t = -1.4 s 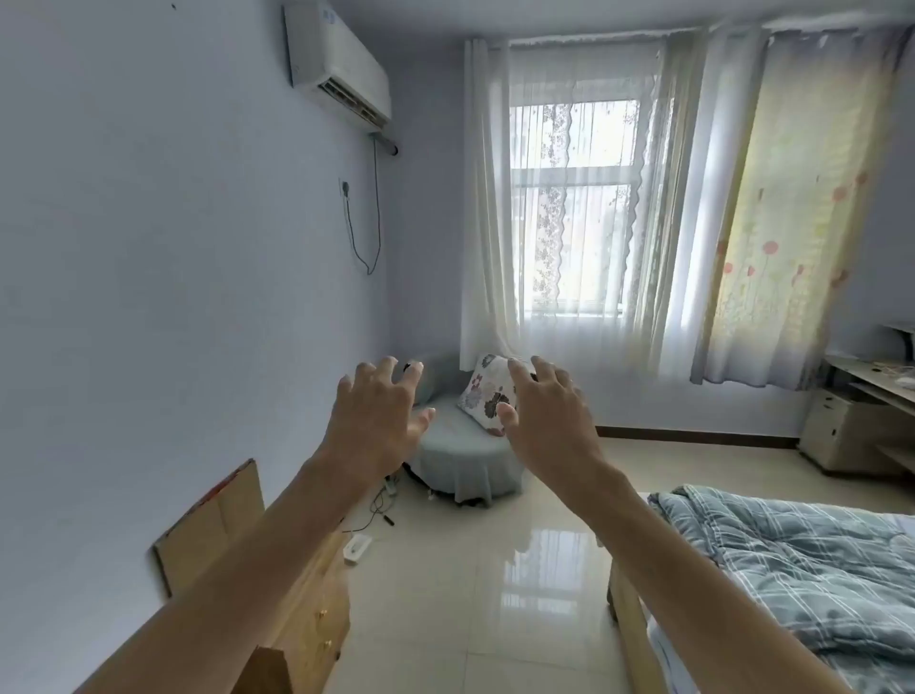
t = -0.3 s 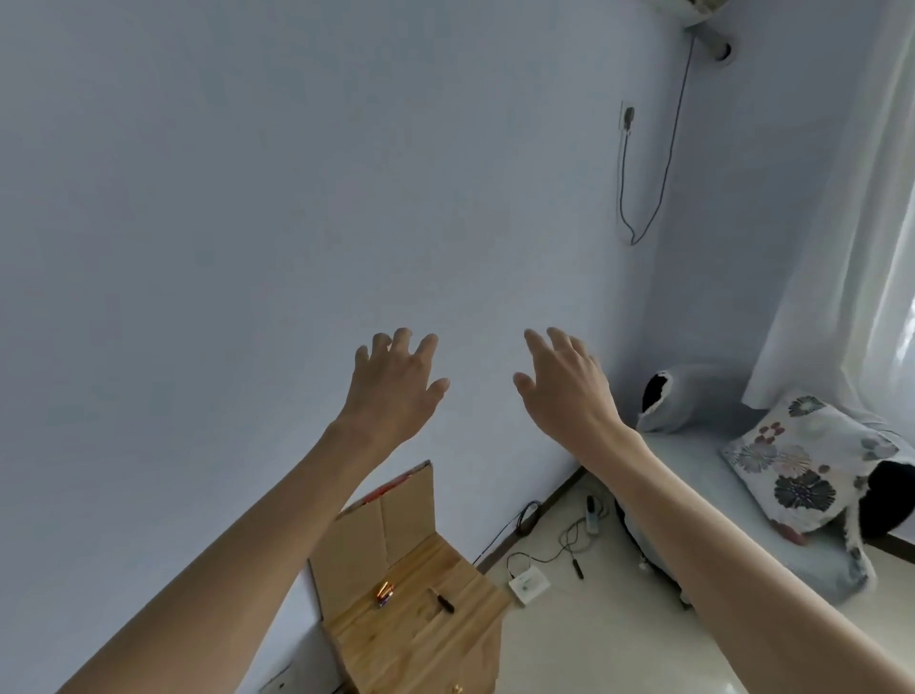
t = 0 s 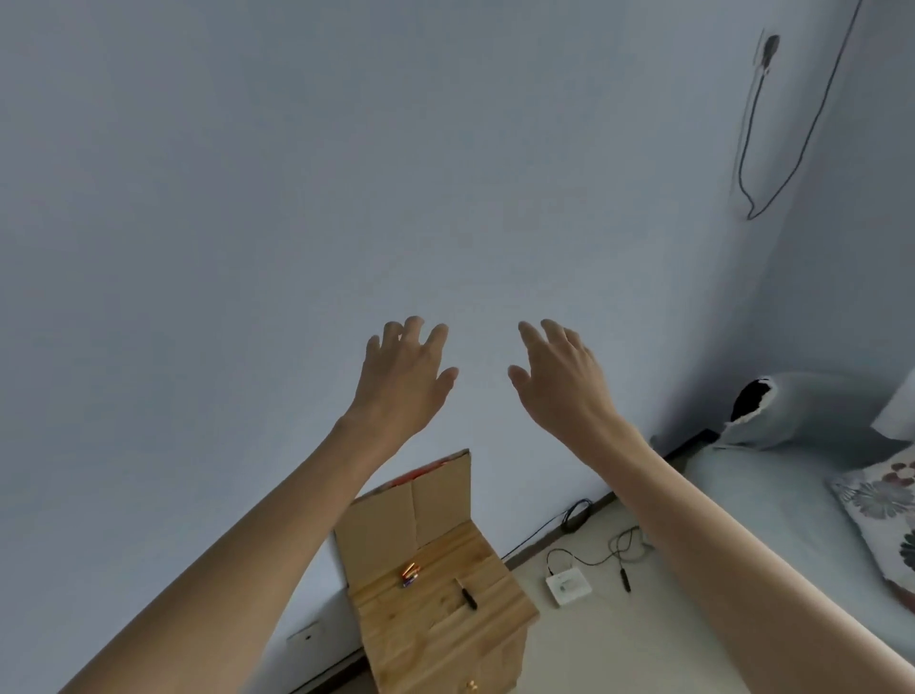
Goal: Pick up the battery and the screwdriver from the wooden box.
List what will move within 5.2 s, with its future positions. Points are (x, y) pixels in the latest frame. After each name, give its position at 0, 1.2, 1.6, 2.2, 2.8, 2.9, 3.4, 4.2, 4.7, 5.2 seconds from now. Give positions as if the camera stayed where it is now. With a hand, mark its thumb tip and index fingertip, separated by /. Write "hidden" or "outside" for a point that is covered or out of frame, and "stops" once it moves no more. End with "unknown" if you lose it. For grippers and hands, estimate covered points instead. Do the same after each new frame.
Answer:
left hand: (453, 367)/(438, 325) (417, 544)/(402, 524) (419, 577)/(398, 561) (424, 573)/(407, 563) (420, 567)/(402, 573) (419, 565)/(401, 574) (419, 565)/(399, 577) (415, 567)/(406, 575) (415, 569)/(406, 575) (416, 577)/(407, 576)
right hand: (520, 364)/(530, 328) (473, 539)/(468, 527) (464, 576)/(460, 555) (463, 596)/(458, 571) (468, 596)/(457, 572) (468, 595)/(457, 573) (469, 596)/(459, 575) (468, 595)/(458, 576) (469, 598)/(458, 578) (474, 610)/(462, 586)

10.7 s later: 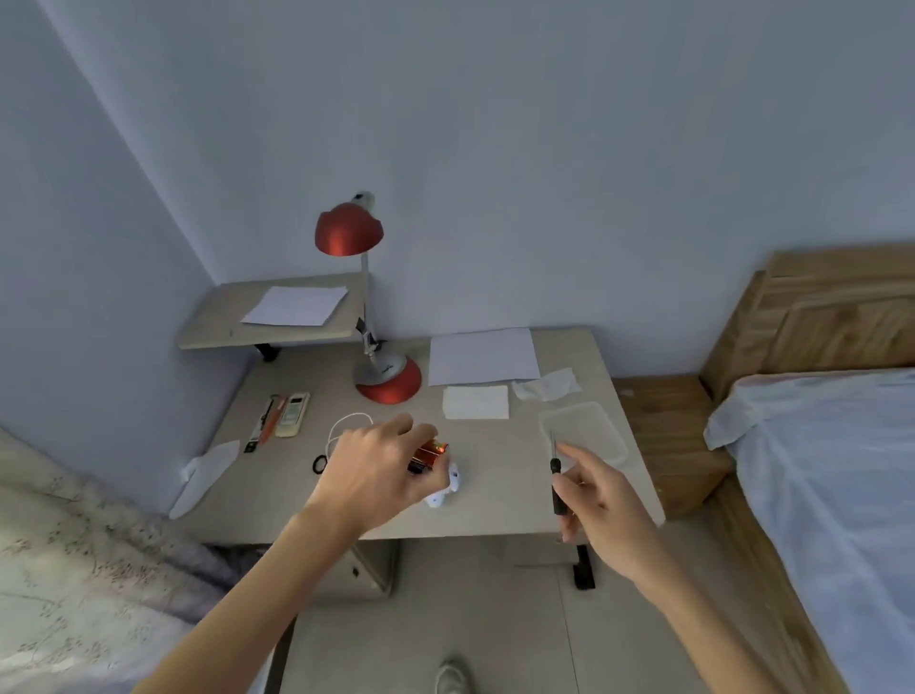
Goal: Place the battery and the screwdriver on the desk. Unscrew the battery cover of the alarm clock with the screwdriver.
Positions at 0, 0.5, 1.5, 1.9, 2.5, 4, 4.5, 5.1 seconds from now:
bunch of orange and blue batteries: (427, 456) (451, 382) (477, 418) (476, 410) (471, 404) stops
small black-handled screwdriver: (556, 472) (520, 435) (527, 461) (526, 457) (523, 453) (492, 456) (470, 464) (465, 462)
left hand: (442, 450)/(427, 443) (458, 378)/(448, 381) (480, 412)/(474, 399) (488, 406)/(472, 386) (442, 433)/(440, 419) (446, 507)/(449, 474) stops
right hand: (558, 476)/(553, 440) (519, 435)/(515, 416) (522, 483)/(531, 457) (521, 474)/(532, 447) (525, 469)/(531, 445) (492, 455)/(487, 448) (473, 466)/(466, 462) (470, 465)/(462, 460)

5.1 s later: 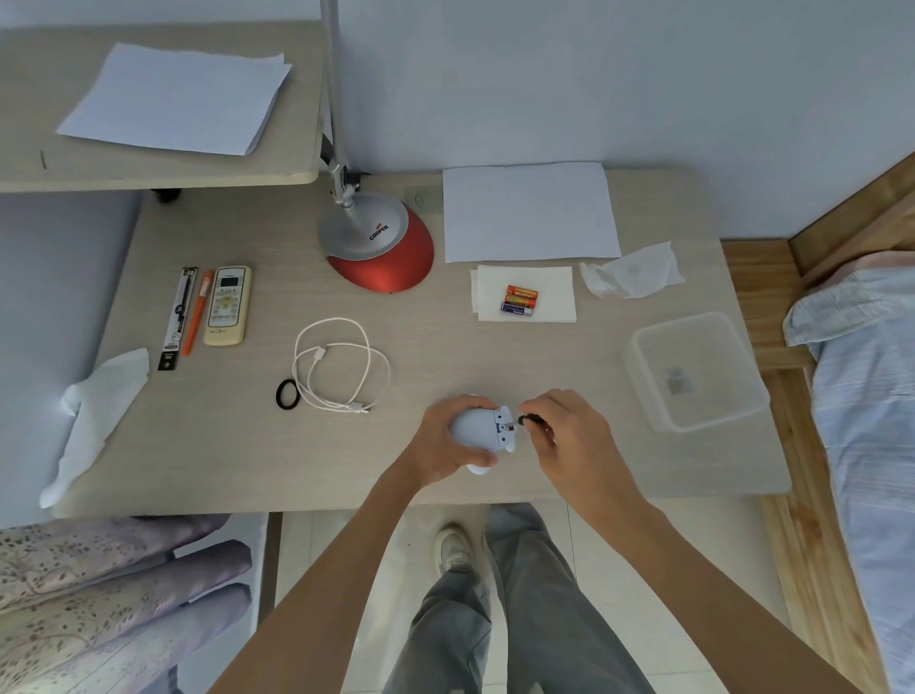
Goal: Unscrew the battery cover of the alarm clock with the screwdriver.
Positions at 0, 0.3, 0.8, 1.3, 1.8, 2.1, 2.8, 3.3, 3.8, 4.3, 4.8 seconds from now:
small black-handled screwdriver: (530, 419) (527, 421) (527, 412) (515, 411) (532, 416) (535, 414) (543, 413) (538, 409) (572, 386) (579, 398) (578, 406)
right hand: (538, 423)/(527, 418) (534, 425)/(522, 418) (515, 413)/(554, 427) (511, 412)/(525, 413) (527, 414)/(539, 419) (526, 420)/(533, 411) (525, 409)/(542, 418) (521, 405)/(536, 417) (573, 389)/(570, 385) (581, 407)/(577, 412) (515, 449)/(502, 410)

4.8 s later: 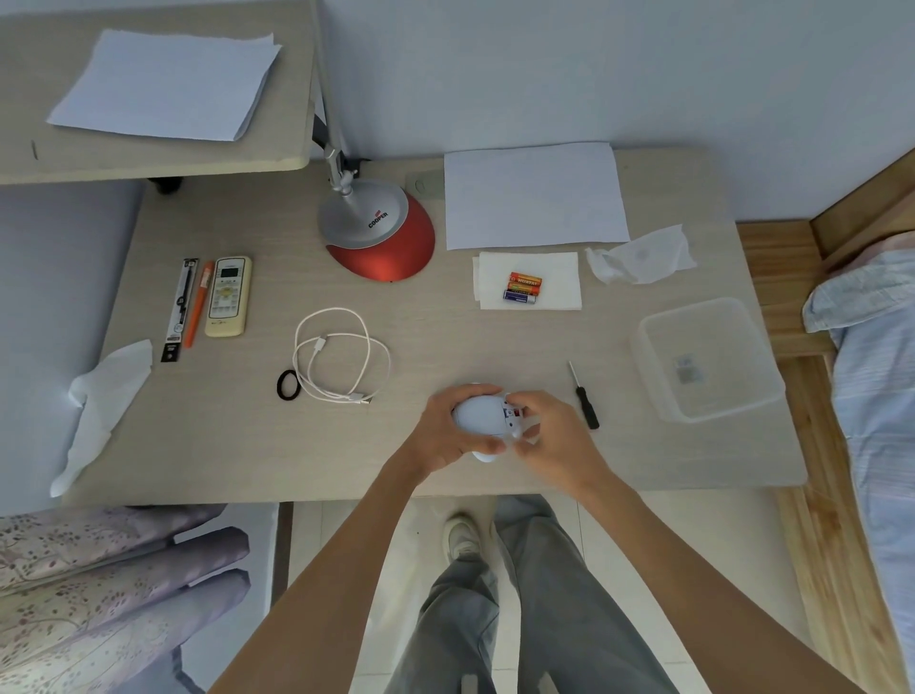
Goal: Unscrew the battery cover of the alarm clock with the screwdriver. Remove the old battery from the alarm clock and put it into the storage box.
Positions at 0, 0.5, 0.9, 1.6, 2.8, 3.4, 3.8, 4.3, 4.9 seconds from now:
pale blue battery cover: (479, 415) (479, 416) (475, 425) (482, 422) (413, 428) (357, 443) stops
left hand: (502, 448)/(499, 394) (504, 450)/(501, 395) (470, 448)/(475, 393) (464, 445)/(511, 413) (405, 453)/(433, 413) (361, 468)/(378, 429) (444, 439)/(433, 391) (476, 446)/(475, 394) (492, 459)/(482, 401)
right hand: (518, 440)/(505, 400) (507, 445)/(502, 401) (511, 447)/(504, 412) (504, 448)/(504, 416) (511, 446)/(507, 419) (505, 448)/(506, 421) stops

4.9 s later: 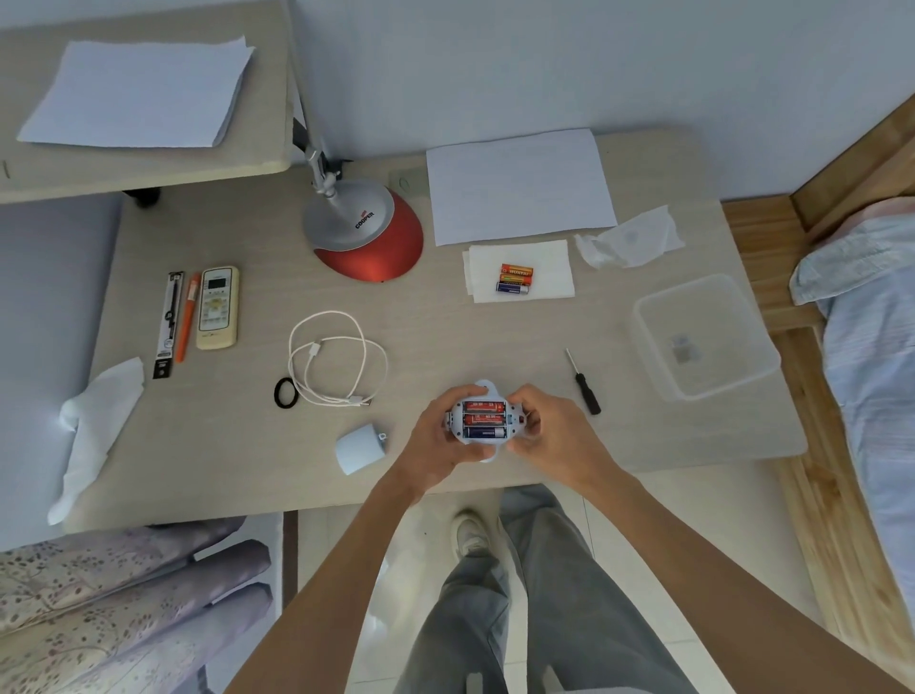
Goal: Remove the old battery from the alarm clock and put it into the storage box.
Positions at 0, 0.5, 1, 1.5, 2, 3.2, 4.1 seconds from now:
right hand: (503, 442)/(506, 412) (498, 421)/(474, 395) (496, 423)/(464, 400) (490, 425)/(461, 396) (499, 423)/(468, 396) (491, 430)/(462, 396) (494, 446)/(498, 402)

